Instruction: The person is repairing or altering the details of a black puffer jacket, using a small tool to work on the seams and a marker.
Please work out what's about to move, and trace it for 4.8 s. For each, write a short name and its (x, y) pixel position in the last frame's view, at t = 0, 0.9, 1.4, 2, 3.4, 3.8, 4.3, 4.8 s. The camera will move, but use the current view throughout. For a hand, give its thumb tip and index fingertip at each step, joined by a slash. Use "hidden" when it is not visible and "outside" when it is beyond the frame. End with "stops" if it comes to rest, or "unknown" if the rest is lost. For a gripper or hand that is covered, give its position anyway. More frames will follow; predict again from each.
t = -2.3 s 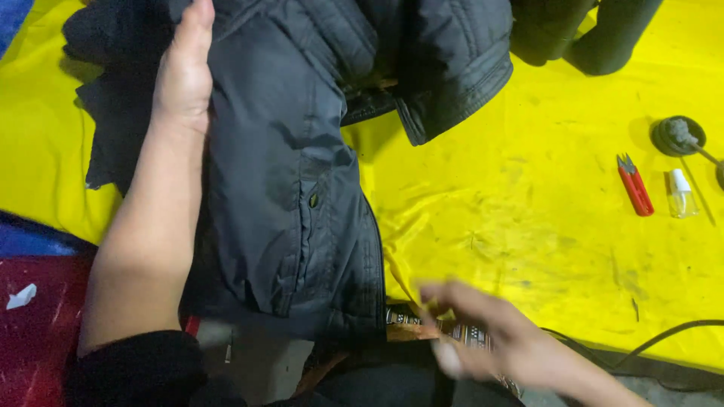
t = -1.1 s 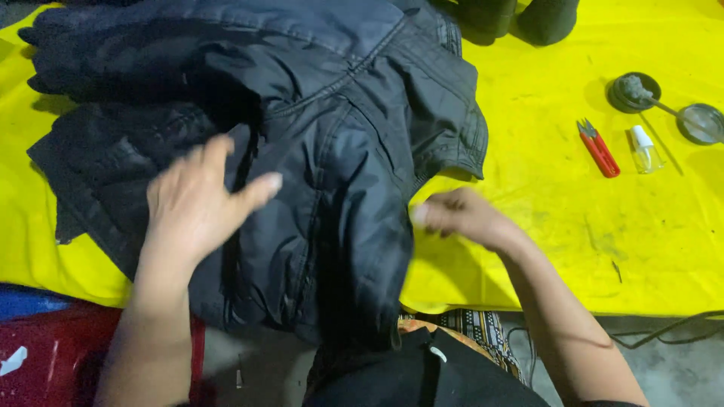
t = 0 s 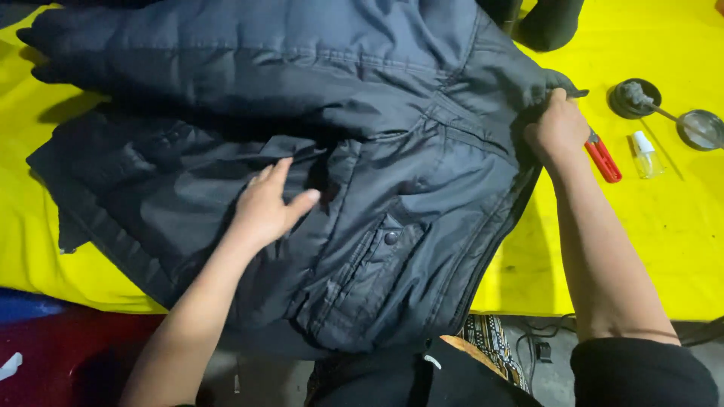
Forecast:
black and navy puffer jacket: (300, 164) (306, 157) (302, 154) (296, 149) (298, 150) (287, 153) (289, 152) (302, 158)
left hand: (306, 194)/(290, 155) (278, 119)/(266, 116) (412, 235)/(402, 168) (395, 157)/(397, 105) (366, 136)/(358, 107) (362, 156)/(346, 86) (344, 73)/(354, 82) (334, 108)/(355, 81)
right hand: (542, 127)/(549, 99) (422, 137)/(456, 84) (399, 125)/(414, 102) (400, 134)/(408, 93) (445, 163)/(469, 118) (421, 139)/(434, 103) (337, 174)/(338, 133) (340, 229)/(326, 203)

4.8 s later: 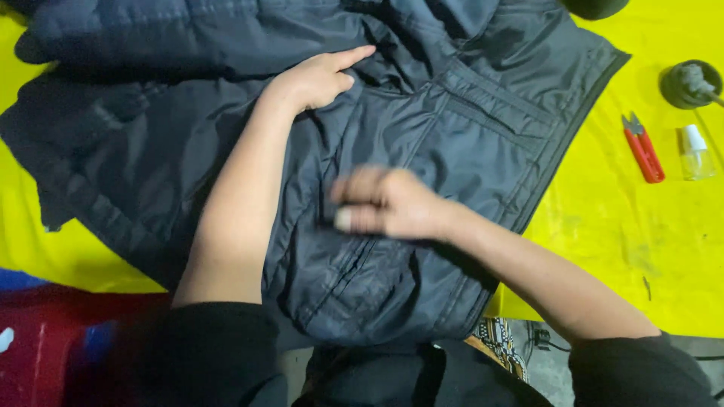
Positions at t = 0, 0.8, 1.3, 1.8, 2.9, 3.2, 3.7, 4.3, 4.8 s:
black and navy puffer jacket: (305, 136) (329, 134) (316, 132) (292, 137) (286, 134) (286, 131) (304, 126) stops
left hand: (345, 79)/(371, 47) (353, 90)/(377, 36) (349, 95)/(376, 41) (389, 113)/(372, 43) (390, 130)/(362, 52) (395, 128)/(365, 49) (447, 165)/(437, 105) (475, 165)/(482, 114) (475, 194)/(485, 142)
right hand: (345, 226)/(331, 194) (303, 282)/(275, 245) (363, 190)/(355, 147) (422, 146)/(419, 109) (528, 61)/(578, 32) (447, 165)/(455, 115) (538, 139)/(534, 119) (668, 119)/(674, 101) outside

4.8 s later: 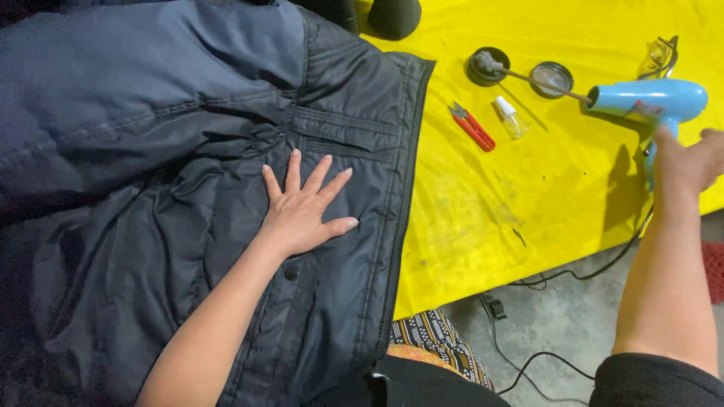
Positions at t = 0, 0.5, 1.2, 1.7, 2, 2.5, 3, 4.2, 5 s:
thin stick with gray swab tip: (532, 80) (532, 80) (532, 80) (551, 67) (484, 96) (449, 126) (442, 136) (348, 125) (388, 110)
left hand: (354, 219)/(347, 170) (350, 258)/(355, 193) (370, 160)/(349, 109) (369, 161)/(339, 105) (371, 166)/(333, 104) (339, 129)/(301, 84) (313, 116)/(282, 83) (256, 114)/(249, 88) (311, 119)/(302, 100)
right hand: (662, 124)/(703, 132) (652, 139)/(678, 145) (554, 68)/(554, 62) (539, 69)/(534, 74) (466, 96)/(451, 74) (429, 131)/(408, 121) (417, 139)/(395, 132) (326, 129)/(306, 120) (360, 117)/(340, 109)

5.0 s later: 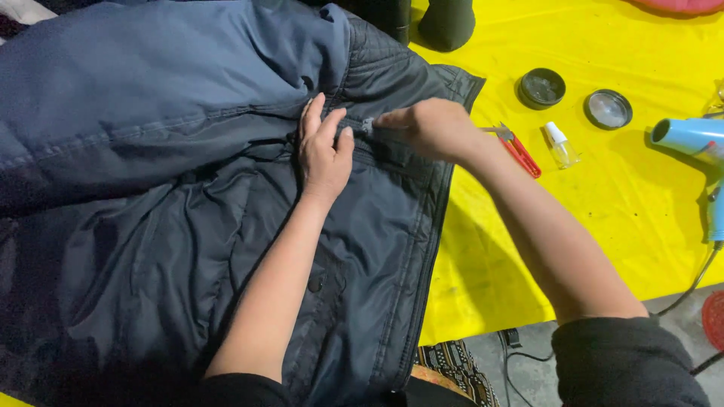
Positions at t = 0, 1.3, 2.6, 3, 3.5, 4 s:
thin stick with gray swab tip: (430, 128) (475, 102) (474, 133) (495, 127) (516, 120) (495, 133)
left hand: (348, 129)/(341, 108) (353, 148)/(335, 102) (352, 150)/(334, 102) (352, 149)/(334, 103) (353, 149)/(334, 102) (352, 150)/(328, 96)
right hand: (400, 132)/(380, 122) (443, 86)/(432, 62) (455, 125)/(443, 110) (473, 117)/(457, 99) (484, 110)/(487, 106) (468, 126)/(452, 113)

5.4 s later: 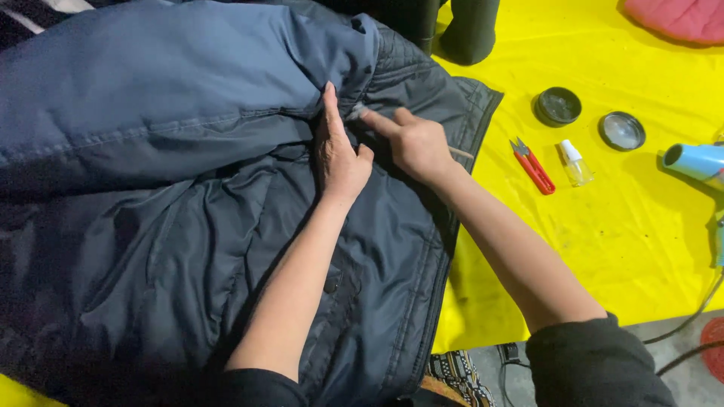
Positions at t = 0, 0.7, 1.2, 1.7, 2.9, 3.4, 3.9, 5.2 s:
thin stick with gray swab tip: (407, 133) (446, 104) (495, 135) (513, 154) (477, 151) (403, 154) (421, 145) (458, 132)
left hand: (362, 142)/(329, 85) (361, 146)/(329, 87) (361, 146)/(338, 90) (343, 133)/(316, 88) (322, 120)/(307, 93) (318, 121)/(306, 94) (339, 120)/(332, 104) (386, 147)/(368, 110)
right hand: (394, 129)/(368, 110) (427, 104)/(412, 75) (471, 127)/(453, 105) (489, 148)/(469, 126) (450, 145)/(429, 124) (382, 149)/(360, 135) (405, 136)/(385, 118) (445, 128)/(426, 97)

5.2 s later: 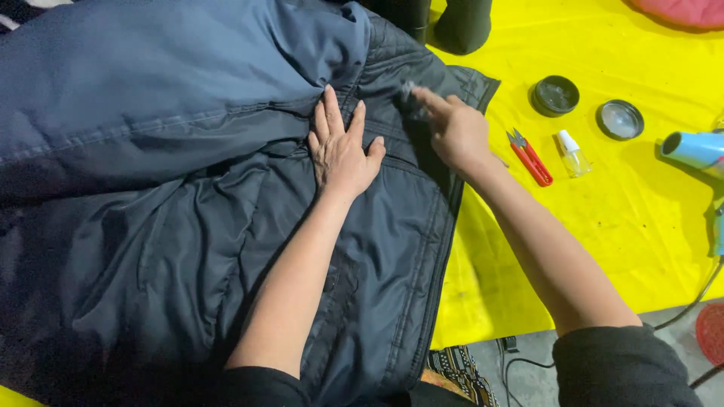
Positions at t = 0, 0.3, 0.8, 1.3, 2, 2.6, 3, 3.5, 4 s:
thin stick with gray swab tip: (452, 125) (507, 131) (509, 162) (600, 115) (592, 120) stops
small clear spray bottle with white top: (572, 154) (572, 154) (572, 154) (572, 154) (555, 128) (539, 103) (433, 104) (438, 112) (392, 109)
left hand: (379, 142)/(359, 104) (384, 142)/(373, 114) (388, 144)/(374, 112) (384, 145)/(373, 109) (386, 144)/(368, 105) (389, 145)/(365, 104) (388, 145)/(350, 91) (390, 148)/(347, 90) (361, 133)/(329, 81)
right hand: (439, 121)/(419, 90) (481, 124)/(467, 99) (481, 153)/(463, 133) (581, 108)/(576, 88) (565, 131)/(577, 127) (519, 106)/(537, 68) (423, 109)/(421, 72) (440, 116)/(433, 80) (379, 112)/(374, 77)

